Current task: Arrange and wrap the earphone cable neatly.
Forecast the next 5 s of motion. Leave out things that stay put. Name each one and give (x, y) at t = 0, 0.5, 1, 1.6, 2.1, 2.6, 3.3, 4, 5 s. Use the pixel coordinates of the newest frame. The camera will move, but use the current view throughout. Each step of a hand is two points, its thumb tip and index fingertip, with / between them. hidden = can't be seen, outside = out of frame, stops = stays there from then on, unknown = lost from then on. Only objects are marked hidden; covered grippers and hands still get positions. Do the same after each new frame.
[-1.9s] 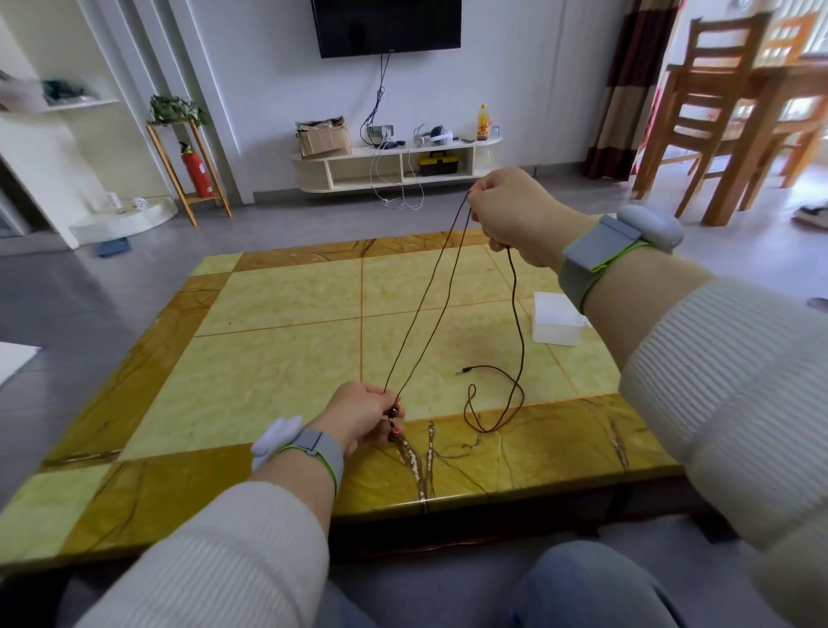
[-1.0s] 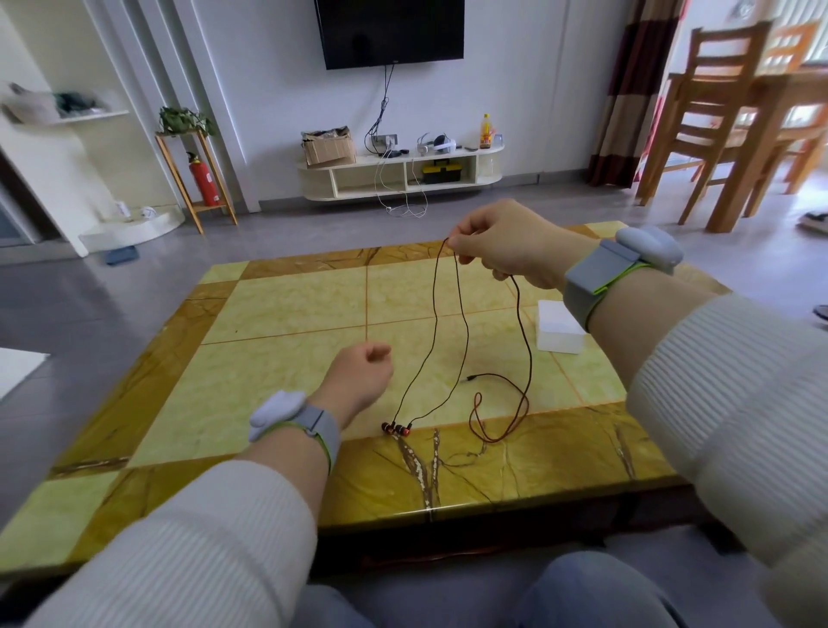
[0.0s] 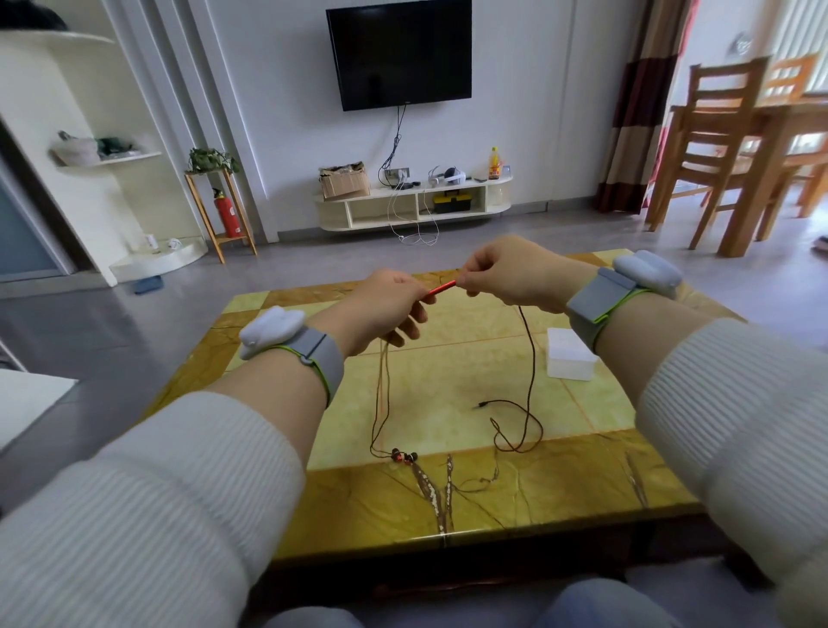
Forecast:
red and black earphone cable: (446, 286) (440, 263) (437, 242) (437, 246) (440, 243) (437, 240) (479, 330) (497, 339) (479, 313)
left hand: (422, 288)/(433, 303) (419, 269)/(427, 281) (410, 240)/(420, 259) (436, 233)/(435, 261) (424, 231)/(424, 259) (419, 208)/(422, 235) (405, 199)/(418, 217) (425, 266)/(409, 282) (407, 257)/(431, 244)
right hand: (455, 275)/(459, 289) (458, 257)/(470, 273) (455, 241)/(451, 259) (441, 240)/(439, 259) (454, 239)/(445, 258) (455, 255)/(446, 270) (441, 259)/(423, 279) (439, 262)/(437, 289) (438, 250)/(439, 272)

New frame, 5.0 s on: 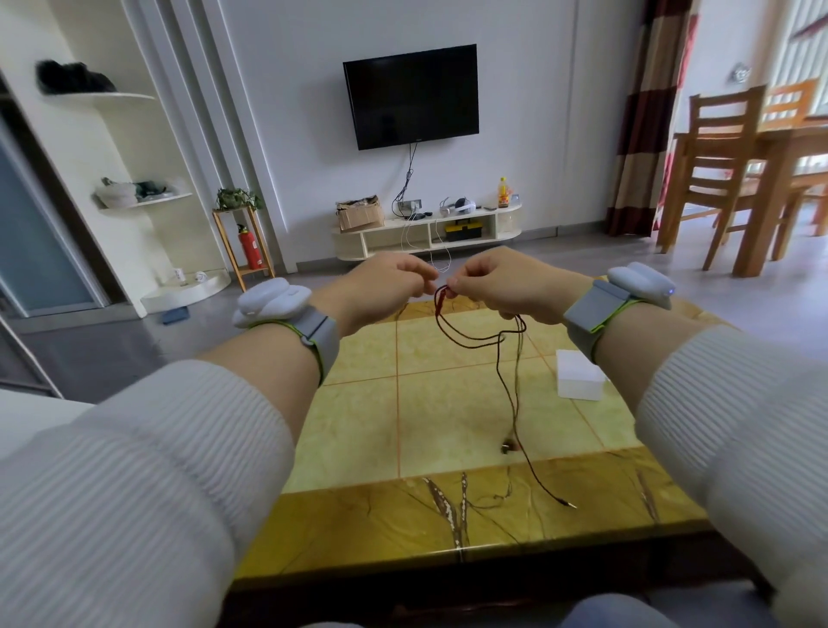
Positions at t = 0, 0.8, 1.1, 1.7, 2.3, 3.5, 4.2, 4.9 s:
red and black earphone cable: (485, 334) (461, 290) (457, 299) (444, 302) (442, 304) (460, 310) (460, 341) (459, 343)
left hand: (420, 286)/(441, 275) (379, 278)/(386, 289) (386, 278)/(395, 290) (427, 296)/(426, 306) (429, 287)/(426, 304) (393, 306)/(399, 317) (442, 289)/(451, 311) (442, 300)/(450, 321)
right hand: (446, 280)/(448, 298) (472, 286)/(467, 310) (482, 298)/(478, 317) (454, 298)/(448, 312) (451, 297)/(452, 310) (490, 273)/(496, 302) (446, 276)/(459, 307) (450, 279)/(463, 309)

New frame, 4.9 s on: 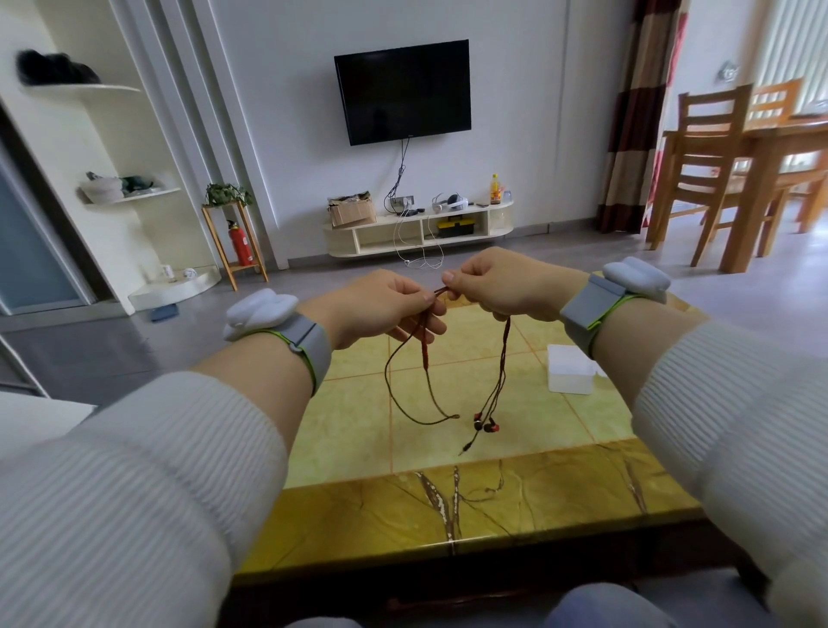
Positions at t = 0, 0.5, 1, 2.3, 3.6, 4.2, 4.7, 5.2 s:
red and black earphone cable: (450, 337) (454, 351) (451, 357) (451, 319) (455, 321) (446, 278) (458, 331) (452, 329)
left hand: (433, 294)/(441, 314) (439, 323)/(441, 331) (439, 308)/(444, 324) (444, 288)/(441, 317) (446, 264)/(451, 283) (402, 276)/(410, 301) (452, 275)/(447, 281) (428, 261)/(435, 284)
right hand: (441, 272)/(454, 303) (440, 273)/(451, 303) (442, 274)/(455, 306) (445, 290)/(446, 319) (435, 267)/(448, 297) (459, 268)/(462, 298) (443, 268)/(451, 293) (449, 261)/(453, 293)

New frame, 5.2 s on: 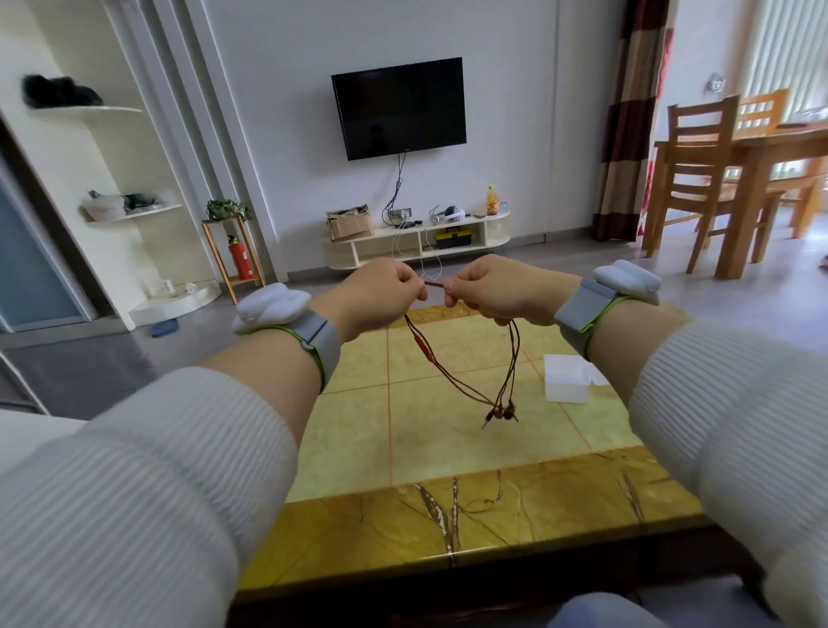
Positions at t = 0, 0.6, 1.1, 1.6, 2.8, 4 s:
red and black earphone cable: (446, 343) (440, 352) (441, 348) (465, 377) (449, 344) (449, 353)
left hand: (421, 278)/(429, 300) (420, 276)/(415, 298) (422, 286)/(427, 308) (413, 280)/(424, 296) (391, 343)/(398, 355) (427, 319)/(440, 337)
right hand: (441, 278)/(446, 308) (431, 298)/(427, 320) (438, 308)/(429, 324) (424, 316)/(427, 344) (453, 334)/(463, 356) (442, 316)/(447, 341)

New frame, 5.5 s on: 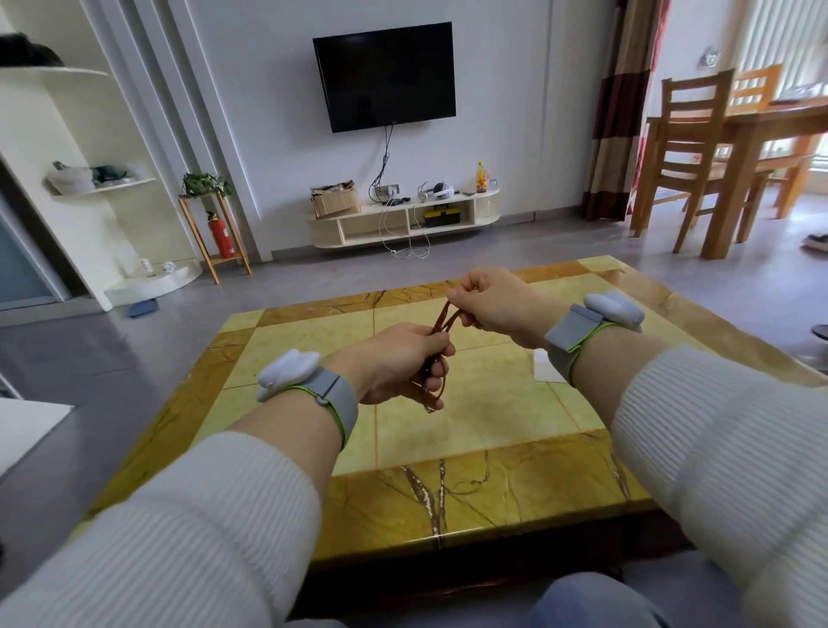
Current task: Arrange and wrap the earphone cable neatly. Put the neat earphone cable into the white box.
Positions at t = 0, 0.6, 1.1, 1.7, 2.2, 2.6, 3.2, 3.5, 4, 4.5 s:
red and black earphone cable: (437, 343) (434, 360) (465, 350) (528, 322) (566, 313) (564, 322) (560, 336) (561, 341) stops
left hand: (448, 337)/(452, 354) (447, 353)/(443, 366) (468, 363)/(467, 377) (519, 326)/(506, 339) (561, 303)/(559, 320) (557, 323)/(553, 333) (545, 337)/(539, 346) (552, 348)/(547, 352) (547, 347)/(546, 356) (545, 345)/(539, 335)
right hand: (449, 290)/(453, 304) (446, 345)/(450, 349) (469, 347)/(473, 355) (524, 322)/(529, 340) (562, 304)/(565, 322) (568, 325)/(567, 329) (564, 340)/(578, 347) (567, 340)/(581, 349) (559, 350)/(566, 357) (565, 343)/(575, 312)

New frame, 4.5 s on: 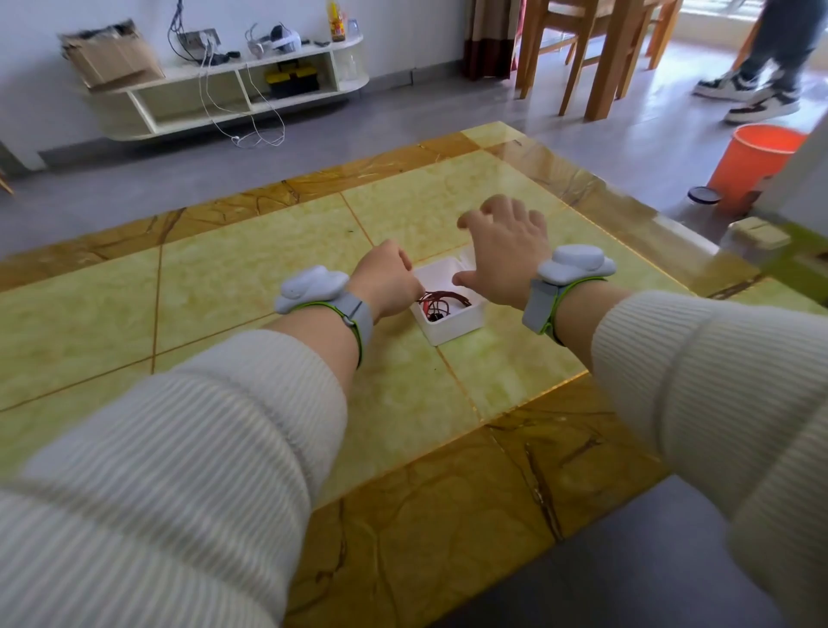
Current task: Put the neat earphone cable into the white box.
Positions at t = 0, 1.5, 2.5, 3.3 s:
white plastic box with lid: (448, 304) (423, 317) (412, 314) (402, 310)
left hand: (422, 284)/(412, 269) (396, 326)/(393, 317) (394, 316)/(388, 323) (390, 308)/(367, 282)
right hand: (453, 275)/(464, 221) (435, 271)/(409, 267) (413, 306)/(412, 280) (412, 300)/(422, 269)

